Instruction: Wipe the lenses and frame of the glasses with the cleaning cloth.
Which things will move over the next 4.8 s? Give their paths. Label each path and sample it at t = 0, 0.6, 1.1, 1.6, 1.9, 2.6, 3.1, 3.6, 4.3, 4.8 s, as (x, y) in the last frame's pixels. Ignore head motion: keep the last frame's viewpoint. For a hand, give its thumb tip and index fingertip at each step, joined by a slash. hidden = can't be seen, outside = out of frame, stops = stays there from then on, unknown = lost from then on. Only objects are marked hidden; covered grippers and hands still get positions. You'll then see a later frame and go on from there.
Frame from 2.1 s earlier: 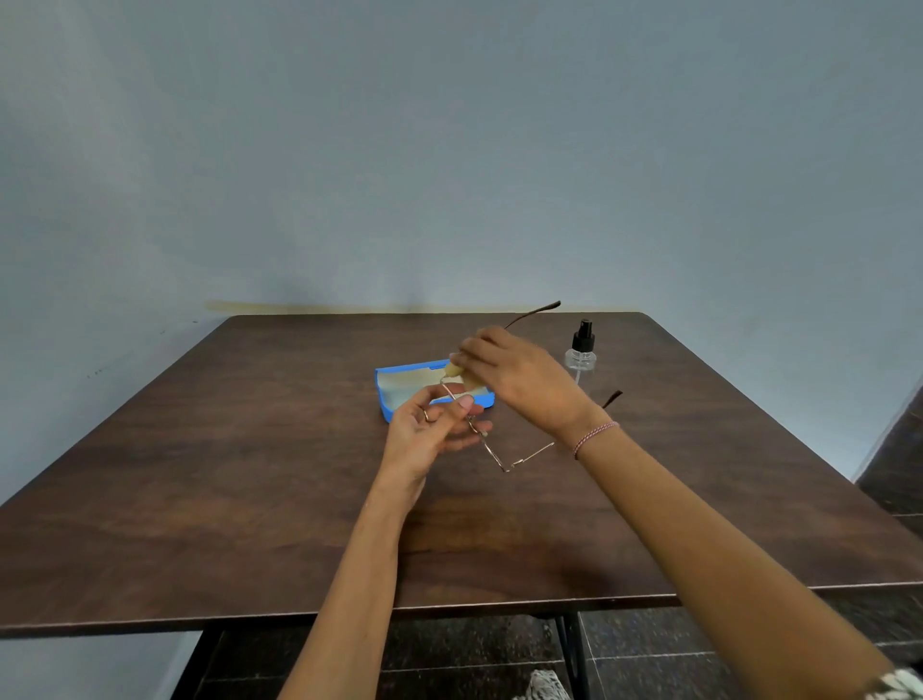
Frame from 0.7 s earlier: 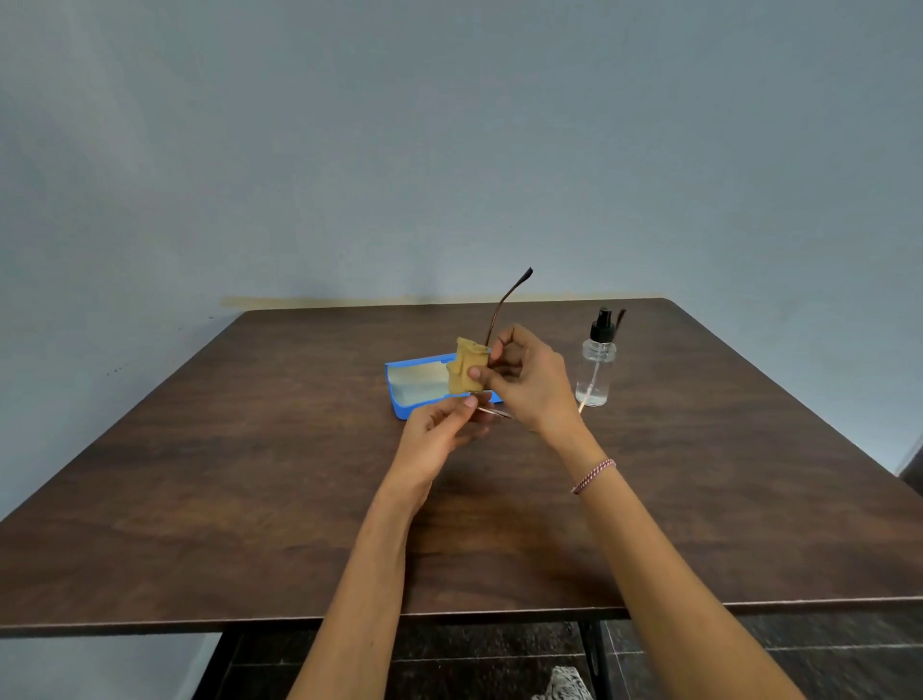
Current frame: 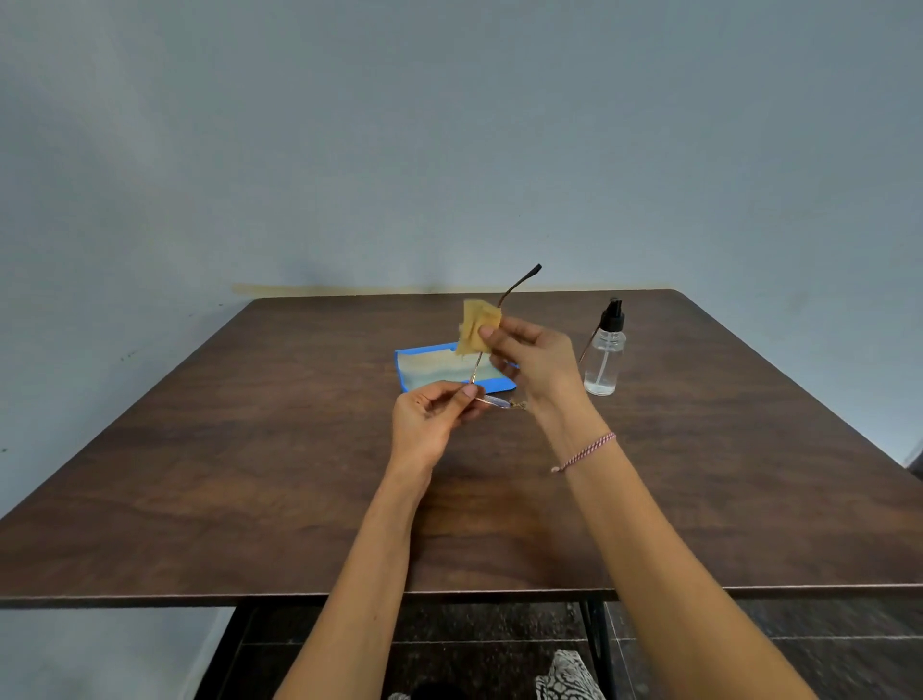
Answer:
thin metal-framed glasses: (513, 403) (510, 395) (508, 390) (511, 393) (505, 394) (509, 374) (507, 375) (521, 401) (508, 383) (480, 367)
yellow cleaning cloth: (477, 326) (465, 330) (463, 334) (487, 284) (462, 354) (471, 328) (467, 338) (525, 292) (472, 333) (478, 351)
left hand: (473, 390)/(476, 384) (465, 384)/(469, 378) (460, 381)/(466, 375) (465, 384)/(468, 378) (461, 385)/(465, 376) (469, 362)/(473, 355) (466, 365)/(471, 359) (485, 378)/(492, 381) (463, 362)/(470, 359) (441, 347)/(446, 340)
right hand: (482, 333)/(483, 326) (469, 337)/(475, 330) (464, 344)/(469, 333) (486, 297)/(483, 285) (457, 364)/(457, 354) (468, 336)/(473, 319) (465, 351)/(465, 334) (521, 302)/(528, 285) (468, 345)/(470, 329) (482, 358)/(477, 347)

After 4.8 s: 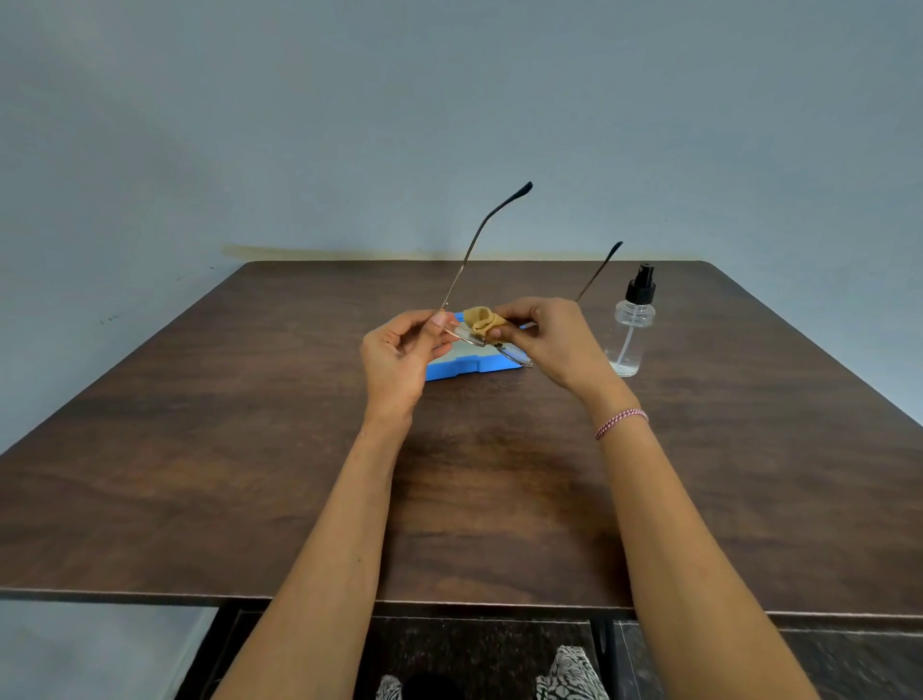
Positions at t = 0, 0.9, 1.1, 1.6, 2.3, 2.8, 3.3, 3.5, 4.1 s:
thin metal-framed glasses: (485, 341) (453, 317) (448, 311) (433, 302) (400, 312) (395, 313) (397, 316) (406, 318) (428, 320)
yellow cleaning cloth: (483, 322) (482, 318) (480, 313) (463, 309) (448, 317) (485, 313) (470, 298) (471, 305) (507, 291)
left hand: (441, 315)/(447, 308) (396, 302)/(404, 300) (392, 298)/(402, 301) (449, 310)/(450, 302) (404, 304)/(413, 306) (399, 302)/(411, 307) (402, 307)/(409, 309) (410, 309)/(416, 310) (434, 313)/(442, 320)
right hand: (488, 330)/(483, 317) (474, 350)/(471, 309) (484, 326)/(477, 308) (471, 326)/(465, 310) (453, 323)/(447, 318) (493, 305)/(495, 303) (493, 302)/(471, 295) (480, 314)/(478, 294) (509, 291)/(508, 284)

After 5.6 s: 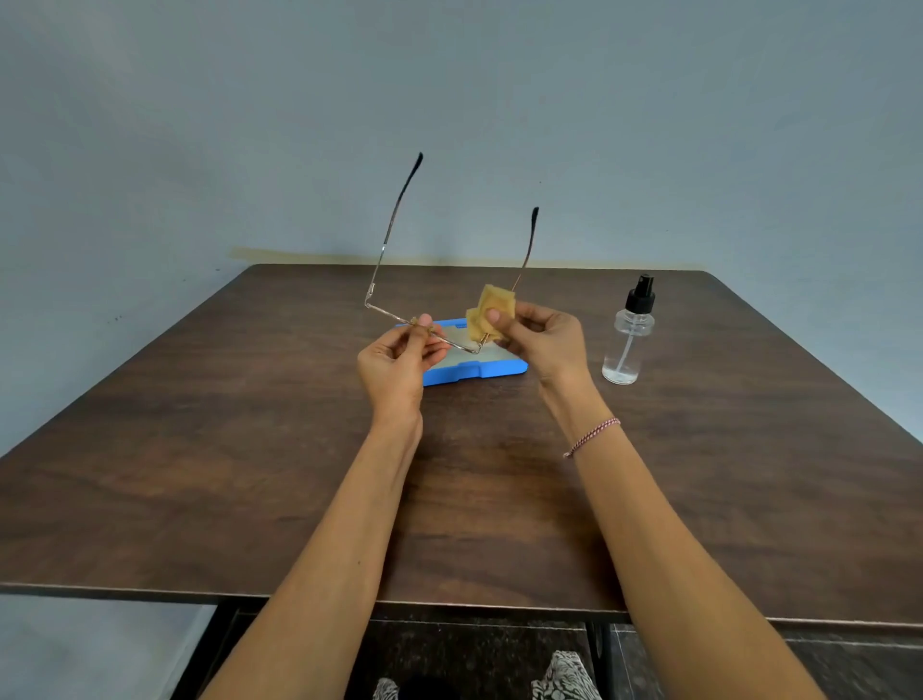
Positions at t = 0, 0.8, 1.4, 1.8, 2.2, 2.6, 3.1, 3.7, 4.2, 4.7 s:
thin metal-framed glasses: (418, 326) (413, 327) (413, 327) (431, 324) (453, 328) (456, 333) (448, 332) (441, 330) (440, 342) (429, 326)
yellow cleaning cloth: (490, 313) (469, 327) (471, 326) (512, 296) (534, 292) (565, 276) (526, 300) (525, 307) (564, 272) (519, 296)
left hand: (427, 320)/(435, 323) (418, 319)/(422, 320) (420, 319)/(422, 317) (439, 316)/(444, 318) (457, 326)/(467, 328) (462, 333)/(471, 337) (453, 331)/(461, 336) (446, 330)/(455, 337) (447, 341)/(456, 346) (435, 325)/(439, 326)
right hand: (488, 317)/(492, 311) (458, 346)/(464, 330) (461, 349)/(466, 335) (506, 307)/(511, 290) (528, 295)/(538, 285) (562, 277)/(571, 269) (521, 304)/(527, 299) (519, 309)/(524, 304) (558, 276)/(568, 267) (512, 299)/(520, 291)

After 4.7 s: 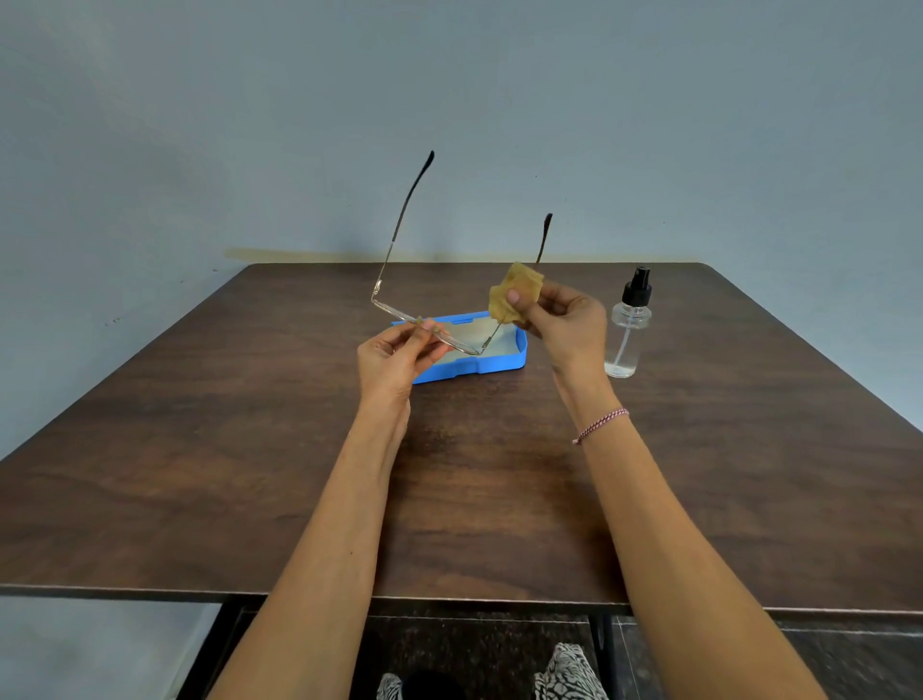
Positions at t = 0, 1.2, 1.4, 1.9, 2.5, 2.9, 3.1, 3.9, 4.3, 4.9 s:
thin metal-framed glasses: (425, 325) (434, 325) (442, 328) (443, 328) (418, 318) (420, 320) (420, 321) (413, 319) (429, 324) (462, 374)
yellow cleaning cloth: (515, 293) (485, 325) (489, 325) (489, 326) (482, 330) (502, 317) (512, 310) (494, 347) (505, 331) (535, 366)
left hand: (431, 324)/(435, 324) (440, 326)/(440, 319) (448, 328)/(449, 317) (447, 324)/(447, 317) (426, 316)/(429, 316) (426, 317)/(430, 321) (427, 318)/(431, 319) (419, 318)/(421, 316) (434, 324)/(439, 324) (464, 375)/(463, 349)
right hand: (507, 296)/(516, 288) (472, 332)/(478, 323) (474, 332)/(480, 324) (473, 338)/(479, 326) (474, 327)/(474, 326) (494, 312)/(495, 312) (503, 306)/(503, 305) (492, 327)/(482, 343) (499, 314)/(496, 317) (529, 351)/(527, 349)

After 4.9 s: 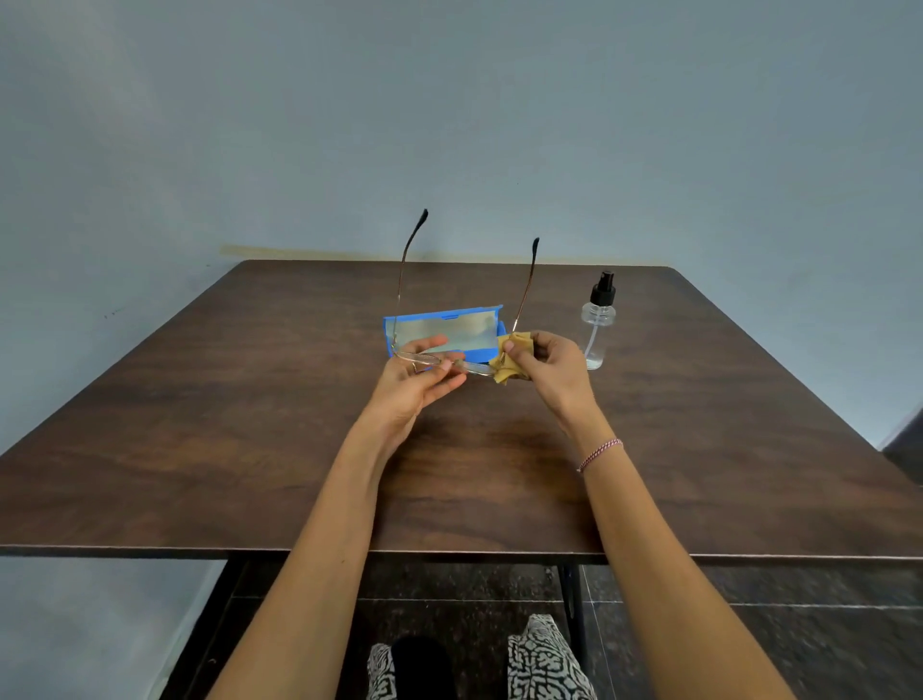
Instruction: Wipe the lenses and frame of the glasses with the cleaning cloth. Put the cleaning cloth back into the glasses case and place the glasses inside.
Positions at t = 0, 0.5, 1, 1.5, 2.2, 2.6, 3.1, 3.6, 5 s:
thin metal-framed glasses: (447, 362) (495, 375) (508, 388) stops
yellow cleaning cloth: (512, 357) (556, 367) (562, 375) (568, 378) (577, 383) (589, 395) (503, 394) (456, 413) (430, 403)
left hand: (448, 364)/(448, 342) (436, 369)/(448, 361) (453, 386)/(455, 377) (457, 383)/(458, 375) (465, 388)/(458, 372) (452, 383)/(445, 371) (466, 385)/(463, 381) (461, 399)/(454, 398) (415, 389)/(415, 388)
right hand: (507, 344)/(505, 342) (551, 356)/(553, 352) (563, 364)/(564, 356) (568, 369)/(571, 360) (574, 387)/(585, 357) (586, 393)/(600, 373) (511, 383)/(512, 383) (520, 382)/(512, 369) (414, 397)/(431, 386)

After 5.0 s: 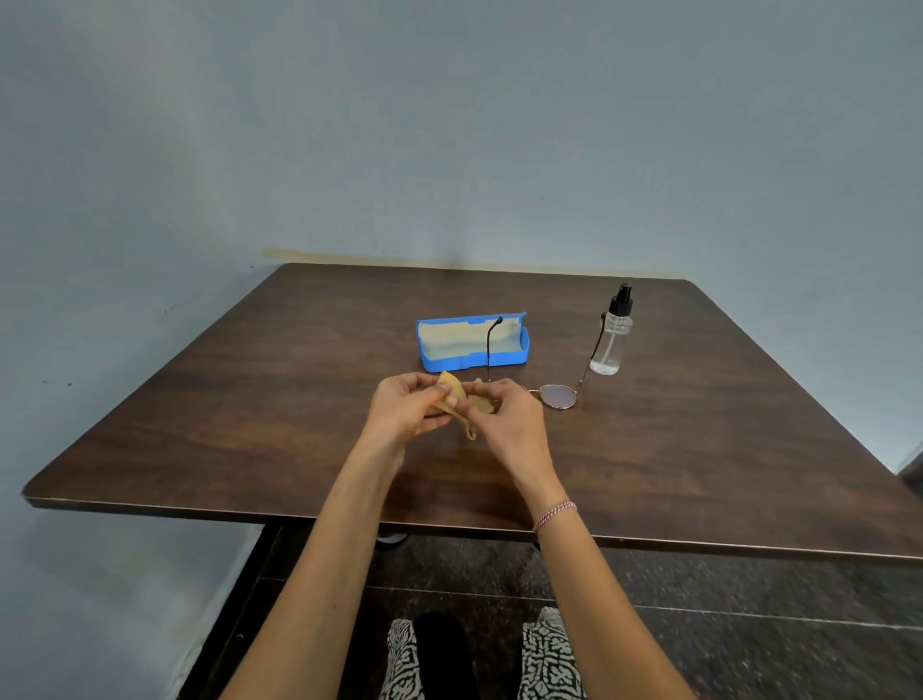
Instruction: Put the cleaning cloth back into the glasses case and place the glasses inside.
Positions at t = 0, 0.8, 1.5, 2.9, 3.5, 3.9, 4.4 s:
yellow cleaning cloth: (460, 400) (456, 392) (415, 359) (350, 399) (361, 392) (376, 382) (386, 386)
left hand: (448, 386)/(447, 385) (452, 374)/(450, 379) (419, 355)/(413, 354) (347, 377)/(338, 382) (329, 368)/(322, 371) (339, 356)/(333, 358) (347, 374)/(339, 372)
right hand: (447, 393)/(461, 385) (465, 377)/(465, 368) (434, 365)/(425, 345) (371, 386)/(364, 377) (404, 376)/(396, 363) (428, 386)/(417, 376) (438, 384)/(433, 375)

